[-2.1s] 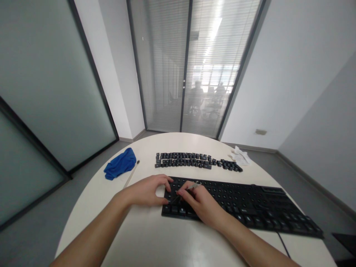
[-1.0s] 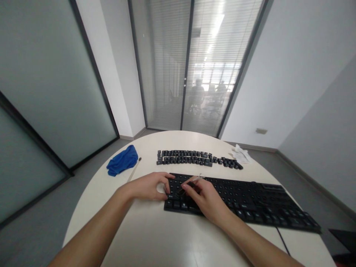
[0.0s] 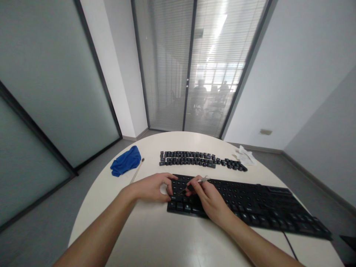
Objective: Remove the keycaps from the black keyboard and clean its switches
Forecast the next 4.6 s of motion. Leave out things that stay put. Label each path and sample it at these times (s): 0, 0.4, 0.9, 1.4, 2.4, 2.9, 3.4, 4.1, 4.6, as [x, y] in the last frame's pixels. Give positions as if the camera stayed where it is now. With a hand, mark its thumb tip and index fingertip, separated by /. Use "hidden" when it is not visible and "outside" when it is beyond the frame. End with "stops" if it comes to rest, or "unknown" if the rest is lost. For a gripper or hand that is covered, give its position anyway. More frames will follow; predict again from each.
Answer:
wire keycap puller: [196, 185] [196, 185] [196, 186] [196, 187] [193, 190] [194, 187] [192, 188] [192, 192] [192, 195]
right hand: [191, 179]/[188, 188] [191, 179]/[188, 188] [190, 181]/[188, 189] [190, 182]/[187, 191] [191, 182]/[189, 192] [191, 183]/[188, 190] [188, 184]/[188, 194] [184, 195]/[181, 199] [187, 200]/[181, 198]

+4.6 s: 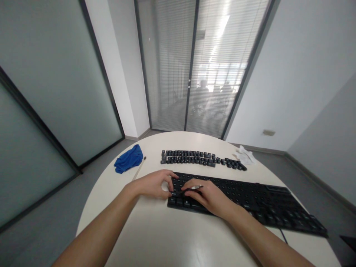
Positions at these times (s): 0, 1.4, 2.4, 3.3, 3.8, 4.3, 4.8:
wire keycap puller: [190, 189] [193, 186] [191, 188] [189, 185] [191, 184] [193, 178] [194, 176]
wide black keycap: [174, 195] [174, 195] [174, 195] [174, 195] [174, 195] [171, 186] [168, 187]
left hand: [168, 196]/[172, 194] [167, 198]/[170, 194] [168, 198]/[172, 195] [168, 199]/[171, 196] [168, 197]/[171, 194] [171, 188]/[172, 187] [171, 193]/[172, 191]
right hand: [186, 194]/[180, 192] [189, 188]/[184, 190] [185, 194]/[180, 194] [184, 190]/[180, 193] [185, 187]/[182, 190] [186, 182]/[184, 182] [187, 179]/[187, 179]

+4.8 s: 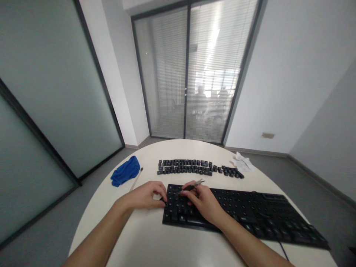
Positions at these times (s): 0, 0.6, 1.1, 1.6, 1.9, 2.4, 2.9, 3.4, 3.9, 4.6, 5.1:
wire keycap puller: [189, 188] [189, 188] [189, 189] [190, 189] [190, 189] [190, 188] [192, 188] [194, 189] [192, 193] [187, 196] [185, 196]
wide black keycap: [164, 200] [164, 202] [163, 201] [164, 186] [163, 184] [163, 187] [163, 186] [162, 181] [160, 177] stops
left hand: [166, 206]/[168, 205] [163, 210]/[167, 203] [162, 208]/[166, 203] [165, 189]/[168, 186] [163, 183]/[162, 184] [161, 189]/[162, 183] [163, 188]/[164, 186] [162, 182]/[163, 180] [160, 178]/[162, 176] [172, 197]/[175, 197] [172, 205]/[176, 201]
right hand: [182, 192]/[182, 190] [181, 193]/[182, 191] [182, 192]/[182, 191] [182, 193]/[181, 192] [182, 192]/[181, 191] [182, 193]/[182, 192] [187, 185]/[185, 189] [189, 187]/[188, 191] [188, 190]/[189, 197] [183, 200]/[182, 203] [182, 197]/[183, 203]

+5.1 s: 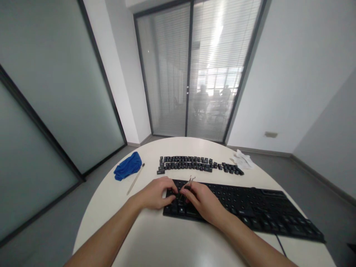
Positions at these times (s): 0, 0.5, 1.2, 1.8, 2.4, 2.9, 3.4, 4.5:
small black keycap: hidden hidden [181, 201] [183, 199] [169, 174] [170, 173] [166, 172] [167, 171]
left hand: [173, 198]/[177, 194] [173, 199]/[176, 197] [178, 209]/[179, 202] [179, 207]/[183, 201] [167, 175]/[170, 173] [170, 174]/[172, 173] [168, 173]/[169, 171] [179, 209]/[185, 194]
right hand: [182, 191]/[182, 196] [178, 196]/[178, 200] [181, 187]/[181, 194] [182, 184]/[184, 191] [184, 184]/[185, 190] [184, 184]/[185, 191] [183, 184]/[184, 192] [183, 198]/[184, 202]

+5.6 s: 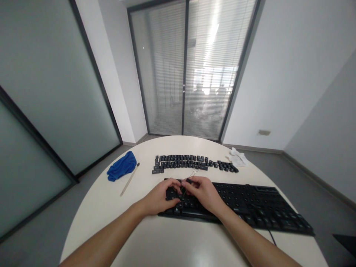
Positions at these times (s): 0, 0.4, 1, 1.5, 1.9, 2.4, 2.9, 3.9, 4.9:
small black keycap: [183, 196] [185, 194] [184, 192] [183, 194] [180, 191] [179, 188] [179, 188] [175, 190] [166, 169]
left hand: [177, 200]/[181, 189] [180, 200]/[181, 195] [182, 196]/[185, 196] [182, 196]/[185, 195] [180, 190]/[183, 191] [179, 193]/[180, 184] [178, 191]/[182, 187] [176, 194]/[177, 192] [166, 170]/[169, 168]
right hand: [182, 183]/[183, 188] [185, 178]/[186, 184] [186, 175]/[187, 180] [185, 175]/[188, 179] [187, 175]/[188, 178] [185, 177]/[188, 179] [185, 176]/[189, 179] [185, 175]/[189, 180] [190, 180]/[193, 184]

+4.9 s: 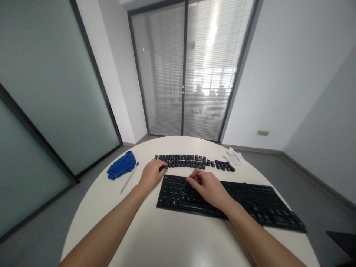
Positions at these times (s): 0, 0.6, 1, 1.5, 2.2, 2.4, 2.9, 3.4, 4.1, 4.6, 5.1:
small black keycap: hidden hidden hidden hidden hidden hidden [186, 199] [186, 199] [186, 195] [186, 192] [185, 191]
left hand: [165, 170]/[168, 167] [164, 171]/[166, 169] [164, 172]/[166, 168] [164, 172]/[167, 167] [177, 207]/[184, 189] [177, 207]/[183, 192] [178, 208]/[183, 193] [177, 208]/[183, 194] [182, 207]/[187, 196] [185, 202]/[186, 194] [182, 197]/[185, 192]
right hand: [187, 179]/[191, 183] [189, 177]/[191, 182] [188, 180]/[190, 184] [188, 180]/[190, 184] [187, 183]/[188, 186] [183, 187]/[187, 191] [185, 182]/[188, 187] [185, 181]/[187, 187] [186, 183]/[187, 186] [188, 178]/[191, 180] [187, 179]/[190, 182]

